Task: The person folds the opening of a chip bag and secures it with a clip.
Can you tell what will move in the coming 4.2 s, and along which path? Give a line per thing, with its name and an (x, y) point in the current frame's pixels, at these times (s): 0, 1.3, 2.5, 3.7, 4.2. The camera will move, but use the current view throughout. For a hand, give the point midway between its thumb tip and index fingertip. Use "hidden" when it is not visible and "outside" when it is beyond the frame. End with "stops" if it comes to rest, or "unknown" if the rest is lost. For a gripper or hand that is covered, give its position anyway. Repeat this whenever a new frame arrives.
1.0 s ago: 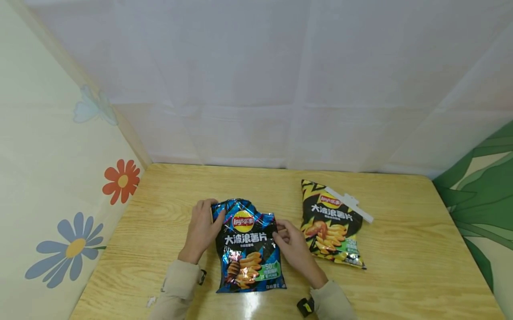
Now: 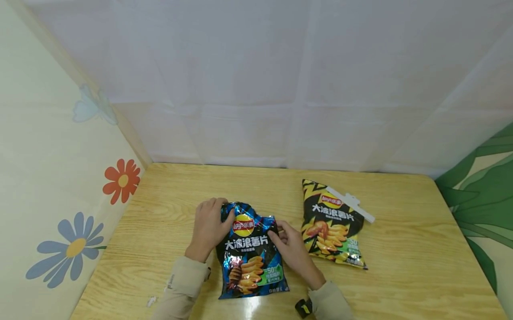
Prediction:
left hand: (238, 208) (250, 207) (248, 210) stops

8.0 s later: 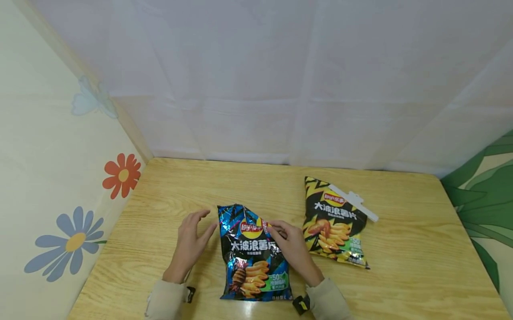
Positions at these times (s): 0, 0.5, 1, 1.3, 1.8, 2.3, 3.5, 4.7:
white bag clip: (177, 282) (177, 282) (177, 282) (177, 282) (177, 282) (177, 282) (181, 284) (184, 266)
left hand: (220, 220) (215, 226) (209, 234) (206, 239) (201, 246) (196, 254) (187, 271) (192, 261)

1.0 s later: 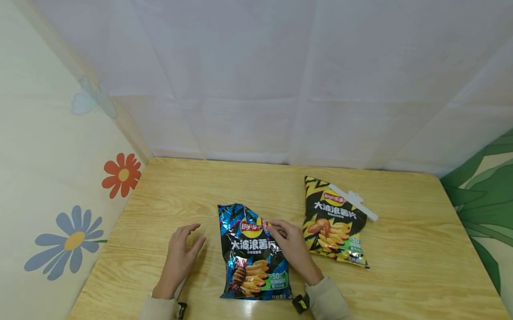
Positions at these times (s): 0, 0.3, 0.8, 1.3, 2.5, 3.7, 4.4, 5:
white bag clip: (181, 283) (181, 283) (181, 283) (181, 283) (180, 282) (184, 265) (185, 256) (191, 241)
left hand: (209, 233) (206, 238) (201, 246) (196, 254) (187, 270) (192, 261) (194, 254) (198, 239)

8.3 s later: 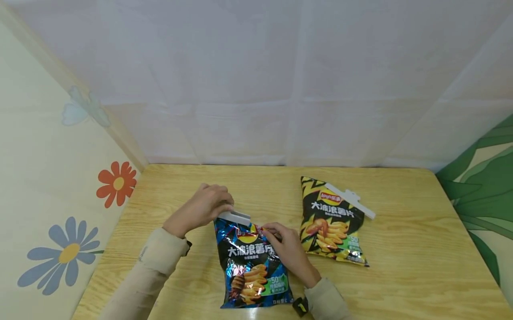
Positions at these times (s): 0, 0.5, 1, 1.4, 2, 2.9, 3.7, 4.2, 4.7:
white bag clip: (228, 214) (232, 217) (234, 217) (234, 217) (235, 216) (235, 215) (236, 216) (239, 216) (246, 221)
left hand: (241, 211) (248, 216) (249, 214) (246, 211) (247, 210) (246, 207) (247, 210) (252, 210) (259, 214)
right hand: (269, 232) (269, 232) (268, 233) (268, 234) (272, 238) (280, 243) stops

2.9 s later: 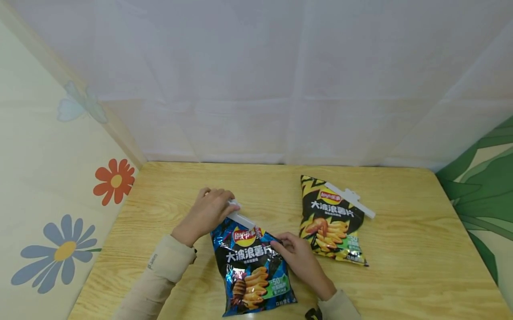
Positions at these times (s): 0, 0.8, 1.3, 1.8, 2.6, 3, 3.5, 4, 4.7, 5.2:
blue chip bag: (251, 266) (251, 265) (252, 264) (251, 264) (251, 263) (251, 264) (251, 264) (251, 263) (253, 260) (255, 247)
white bag clip: (234, 214) (235, 215) (238, 215) (245, 220) (252, 225) (255, 227) (255, 228) (257, 227) (257, 223) (261, 214)
left hand: (245, 206) (247, 209) (251, 209) (258, 213) (265, 217) (268, 220) (268, 219) (270, 220) (270, 214) (270, 203)
right hand: (279, 242) (281, 243) (281, 243) (281, 243) (282, 243) (280, 243) (279, 242) (279, 242) (279, 236) (283, 227)

